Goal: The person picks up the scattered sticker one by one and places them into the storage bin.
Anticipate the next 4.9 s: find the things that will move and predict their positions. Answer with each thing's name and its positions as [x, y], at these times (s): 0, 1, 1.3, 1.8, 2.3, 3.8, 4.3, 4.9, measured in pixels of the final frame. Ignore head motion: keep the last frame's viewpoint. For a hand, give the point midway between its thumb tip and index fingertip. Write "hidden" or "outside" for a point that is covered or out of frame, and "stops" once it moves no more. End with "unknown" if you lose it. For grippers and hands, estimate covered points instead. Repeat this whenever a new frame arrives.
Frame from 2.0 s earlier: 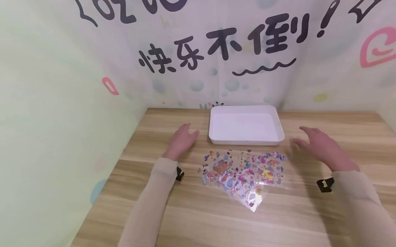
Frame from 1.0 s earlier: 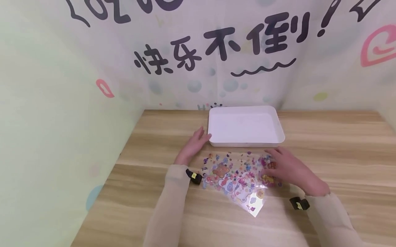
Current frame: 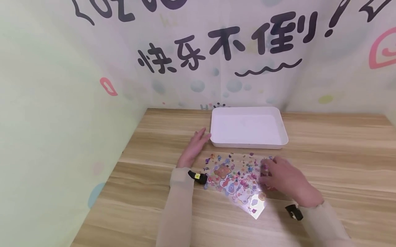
clear sticker sheet with yellow pony: hidden [267, 172] [267, 172] [269, 174] [273, 180] [260, 166] [249, 151] [240, 136]
right hand: [259, 172] [274, 164] [275, 165] [274, 164] [275, 164] [268, 155] [262, 145] [254, 138]

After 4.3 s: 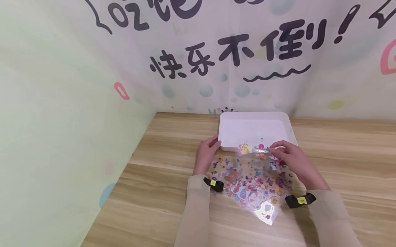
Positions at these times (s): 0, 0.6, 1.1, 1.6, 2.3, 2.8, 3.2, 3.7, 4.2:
clear sticker sheet with yellow pony: [257, 155] [248, 140] [247, 133] [248, 131] [250, 124] [248, 125] [247, 126] [244, 130] [242, 131]
right hand: [270, 150] [263, 142] [259, 137] [260, 134] [260, 128] [260, 125] [259, 124] [256, 125] [254, 128]

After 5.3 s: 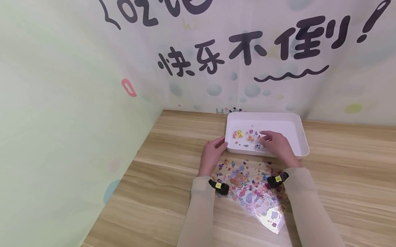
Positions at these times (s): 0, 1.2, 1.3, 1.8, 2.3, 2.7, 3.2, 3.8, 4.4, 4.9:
right hand: [259, 137] [258, 142] [258, 142] [258, 143] [258, 143] [258, 143] [258, 141] [261, 133] [273, 143] [280, 153]

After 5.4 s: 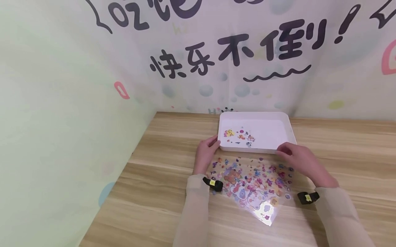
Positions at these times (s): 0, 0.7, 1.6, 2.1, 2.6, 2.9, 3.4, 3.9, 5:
clear sticker sheet with pink and purple ponies: [273, 179] [273, 179] [273, 181] [272, 180] [273, 180] [272, 180] [278, 178] [283, 176] [297, 172]
right hand: [275, 152] [281, 162] [283, 172] [282, 174] [281, 173] [283, 172] [286, 169] [291, 164] [309, 157]

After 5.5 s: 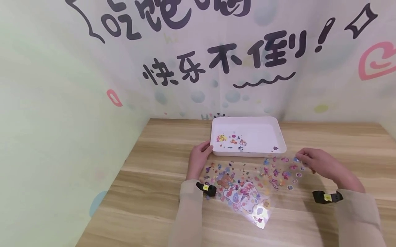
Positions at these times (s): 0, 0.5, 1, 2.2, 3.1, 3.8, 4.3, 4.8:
clear sticker sheet with pink and purple ponies: [283, 170] [280, 166] [272, 156] [263, 136] [251, 132] [244, 130] [237, 130] [236, 132]
right hand: [296, 157] [293, 155] [289, 153] [279, 139] [267, 135] [259, 133] [253, 131] [252, 131]

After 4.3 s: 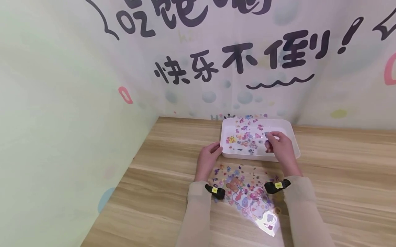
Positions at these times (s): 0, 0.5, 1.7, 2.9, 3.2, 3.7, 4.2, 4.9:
clear sticker sheet with pink and purple ponies: [249, 132] [248, 134] [243, 136] [241, 142] [241, 142] [240, 141] stops
right hand: [266, 134] [264, 133] [252, 139] [250, 144] [250, 143] [249, 144] [248, 146] [248, 148]

